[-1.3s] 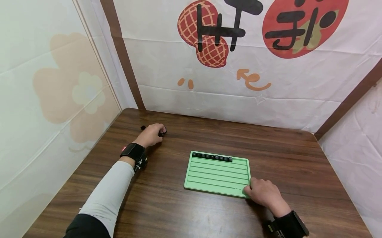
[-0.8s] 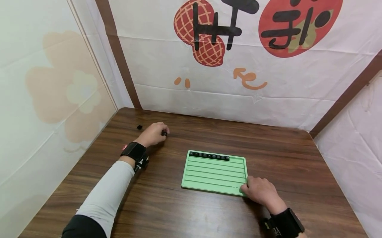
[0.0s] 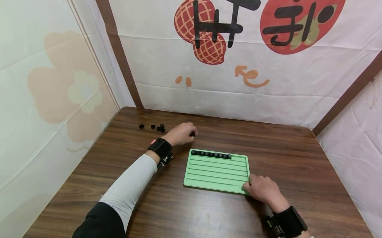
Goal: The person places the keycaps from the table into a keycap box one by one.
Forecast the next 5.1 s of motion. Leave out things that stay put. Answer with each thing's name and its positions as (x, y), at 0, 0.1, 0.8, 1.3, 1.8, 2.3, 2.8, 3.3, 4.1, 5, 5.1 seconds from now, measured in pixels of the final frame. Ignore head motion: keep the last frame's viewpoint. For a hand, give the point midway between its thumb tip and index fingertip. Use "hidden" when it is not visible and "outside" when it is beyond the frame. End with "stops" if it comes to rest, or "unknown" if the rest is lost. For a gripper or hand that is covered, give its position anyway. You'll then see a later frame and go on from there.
small black keycap: (193, 134) (196, 135) (215, 140) (230, 149) (235, 154) (236, 155) (236, 156) stops
left hand: (188, 136) (190, 137) (210, 142) (225, 151) (229, 156) (228, 157) (227, 157) (227, 157) (228, 156) (204, 141) (198, 138)

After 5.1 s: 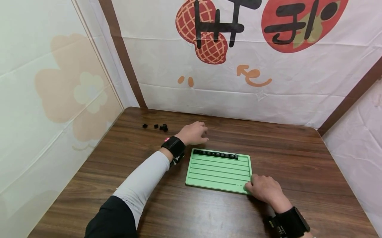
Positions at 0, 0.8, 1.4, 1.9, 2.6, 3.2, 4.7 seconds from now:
small black keycap: (165, 130) (166, 130) (166, 130) (167, 131) (168, 130) (169, 130) (200, 136)
left hand: (200, 138) (168, 131) (160, 130) (160, 132) (161, 131) (163, 131) (195, 139)

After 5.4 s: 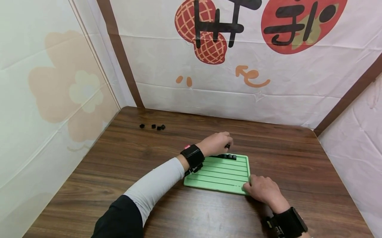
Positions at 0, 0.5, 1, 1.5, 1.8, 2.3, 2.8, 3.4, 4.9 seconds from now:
small black keycap: (227, 146) (238, 153) (241, 156) (240, 157) stops
left hand: (221, 148) (232, 155) (233, 157) (231, 158) (231, 158) (229, 155) (215, 146) (194, 137) (162, 125)

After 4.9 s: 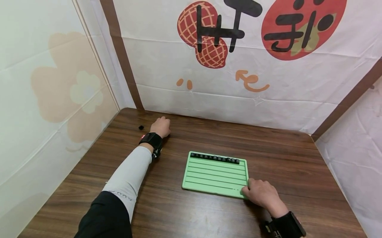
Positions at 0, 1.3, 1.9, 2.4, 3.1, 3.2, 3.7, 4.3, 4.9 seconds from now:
small black keycap: hidden (177, 124) (185, 127) (196, 133) (216, 142) (219, 143) (229, 148) (238, 154) (243, 159)
left hand: (162, 127) (171, 126) (180, 129) (192, 136) (211, 144) (214, 145) (224, 151) (233, 157) (236, 161)

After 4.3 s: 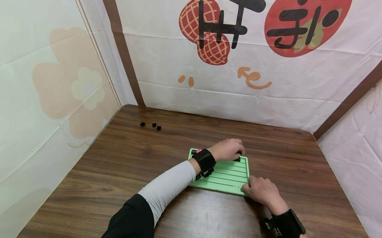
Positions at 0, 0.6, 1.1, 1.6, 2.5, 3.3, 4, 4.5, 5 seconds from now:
small black keycap: (239, 152) (244, 156) (245, 159) stops
left hand: (234, 154) (237, 158) (237, 160) (237, 161) (235, 160) (207, 140) (181, 132) (164, 129) (157, 129)

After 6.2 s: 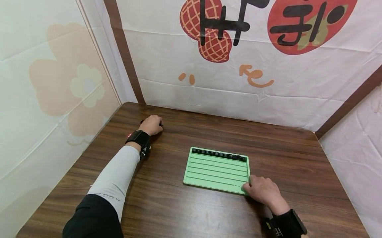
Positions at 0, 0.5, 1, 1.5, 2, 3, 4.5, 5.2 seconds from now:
small black keycap: (161, 124) (165, 121) (173, 123) (183, 130) (190, 141) (193, 154) stops
left hand: (154, 126) (158, 124) (168, 124) (178, 132) (184, 145) (187, 157) (169, 134) (155, 124)

